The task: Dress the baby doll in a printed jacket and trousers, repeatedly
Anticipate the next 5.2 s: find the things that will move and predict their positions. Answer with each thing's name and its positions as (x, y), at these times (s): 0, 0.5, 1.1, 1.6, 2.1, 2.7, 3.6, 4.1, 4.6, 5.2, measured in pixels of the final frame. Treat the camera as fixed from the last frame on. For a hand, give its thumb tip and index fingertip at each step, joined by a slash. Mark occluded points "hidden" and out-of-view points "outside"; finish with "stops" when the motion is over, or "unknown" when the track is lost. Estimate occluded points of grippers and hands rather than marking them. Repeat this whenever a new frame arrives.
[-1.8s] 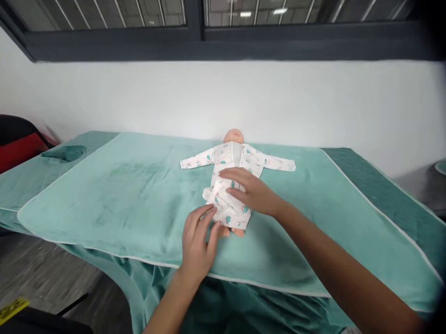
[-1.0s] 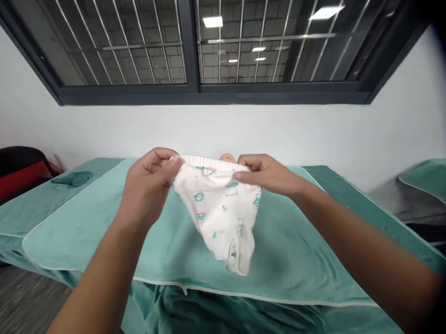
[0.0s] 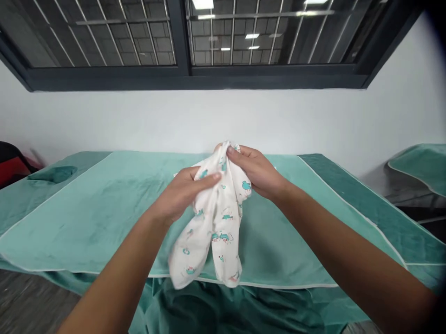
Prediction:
white printed baby trousers: (216, 209) (228, 225) (225, 236) (229, 254) (228, 243) (223, 219) (220, 206) (217, 208) (216, 210) (223, 207)
left hand: (218, 174)/(219, 179) (225, 216)/(217, 226) (221, 220)/(230, 216) (230, 242)/(232, 228) (228, 222)/(228, 225) (232, 199)/(236, 190) (226, 175)/(221, 177) (226, 171)/(222, 180) (220, 170)/(215, 181) (216, 177)/(221, 182)
right hand: (229, 152)/(221, 167) (232, 187)/(224, 191) (245, 192)/(235, 194) (240, 248)/(232, 245) (240, 223)/(237, 221) unknown

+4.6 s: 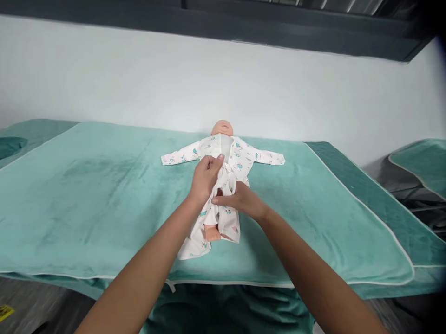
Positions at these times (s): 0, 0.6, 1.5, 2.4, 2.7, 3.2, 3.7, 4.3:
white printed baby trousers: (216, 210) (224, 205) (227, 208) (217, 240) (217, 234) (214, 222) (214, 211) (211, 209)
left hand: (222, 156)/(214, 170) (218, 166)/(222, 171) (225, 193)/(226, 190) (201, 246)/(198, 235) (195, 221)/(198, 220) (194, 191)/(196, 190) (194, 186)/(191, 185) (190, 181)/(189, 181)
right hand: (213, 202)/(213, 197) (223, 188)/(219, 185) (222, 185)/(217, 178) (222, 212)/(223, 213) (216, 218)/(221, 214) (218, 205)/(224, 206) (220, 193)/(222, 197) (215, 199)/(221, 201)

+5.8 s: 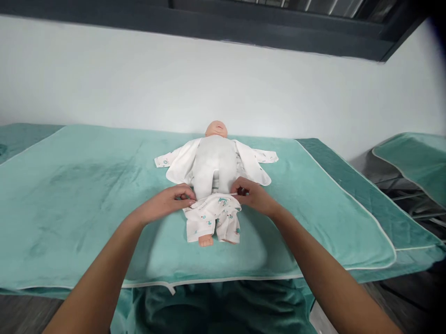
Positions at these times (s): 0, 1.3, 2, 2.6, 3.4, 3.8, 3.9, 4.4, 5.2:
white printed baby trousers: (213, 217) (213, 196) (212, 200) (217, 199) (216, 198) (218, 196) (218, 193) (217, 196) (217, 192)
left hand: (195, 200)/(195, 203) (196, 160)/(196, 162) (194, 167)/(192, 172) (196, 163)/(195, 166) (199, 176)/(199, 168) (200, 165)/(195, 163) (200, 165)/(196, 162) (206, 162)/(202, 162) (200, 145)/(200, 148)
right hand: (232, 195)/(234, 195) (235, 169)/(237, 170) (235, 181)/(236, 175) (234, 169)/(238, 164) (234, 169)/(230, 166) (234, 163)/(232, 165) (234, 163)/(234, 162) (235, 162)/(236, 160) (228, 145)/(232, 148)

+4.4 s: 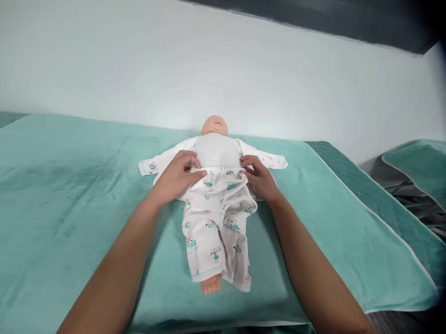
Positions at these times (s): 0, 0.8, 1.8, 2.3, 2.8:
white printed baby trousers: (219, 218) (217, 208) (217, 203) (218, 202) (222, 204)
left hand: (205, 172)/(199, 171) (198, 147)/(198, 151) (193, 148)/(195, 148) (195, 169)/(197, 165) (196, 167)/(199, 162)
right hand: (242, 172)/(243, 168) (233, 148)/(237, 152) (233, 143)/(233, 147) (239, 167)/(237, 166) (237, 173)/(232, 164)

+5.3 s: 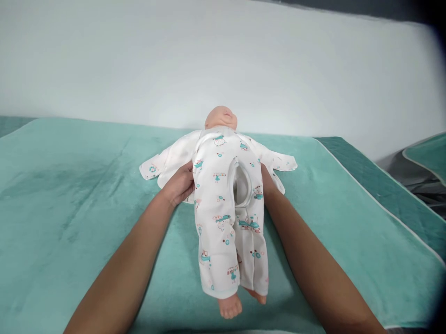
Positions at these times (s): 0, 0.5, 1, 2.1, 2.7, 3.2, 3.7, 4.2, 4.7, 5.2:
white printed baby trousers: (229, 206) (230, 205) (226, 202) (227, 210) (229, 227) (227, 216) (232, 221) (231, 222) (226, 214) (228, 214)
baby doll: (226, 158) (225, 160) (223, 161) (224, 169) stops
left hand: (208, 177)/(210, 163) (211, 169)/(212, 165) (208, 165)/(210, 163) (198, 266)/(203, 252) (196, 320)/(196, 323) (237, 320)/(254, 304) (246, 308)/(254, 309) (238, 330)/(250, 330) (192, 209)/(196, 196) (208, 215)/(211, 202)
right hand: (241, 165)/(239, 164) (241, 168)/(237, 163) (239, 166)/(239, 163) (264, 245)/(260, 231) (244, 327)/outside (256, 280)/(253, 269) (276, 312)/(272, 314) (271, 325)/(266, 326) (258, 207)/(249, 197) (252, 215)/(243, 217)

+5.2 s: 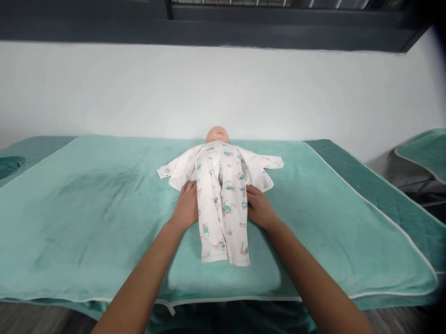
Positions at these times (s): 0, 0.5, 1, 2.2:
left hand: (207, 201)/(209, 192) (204, 203)/(202, 207) (189, 188)/(191, 196) (180, 186)/(175, 180)
right hand: (240, 200)/(233, 202) (242, 199)/(237, 204) (264, 181)/(270, 179) (242, 198)/(246, 202)

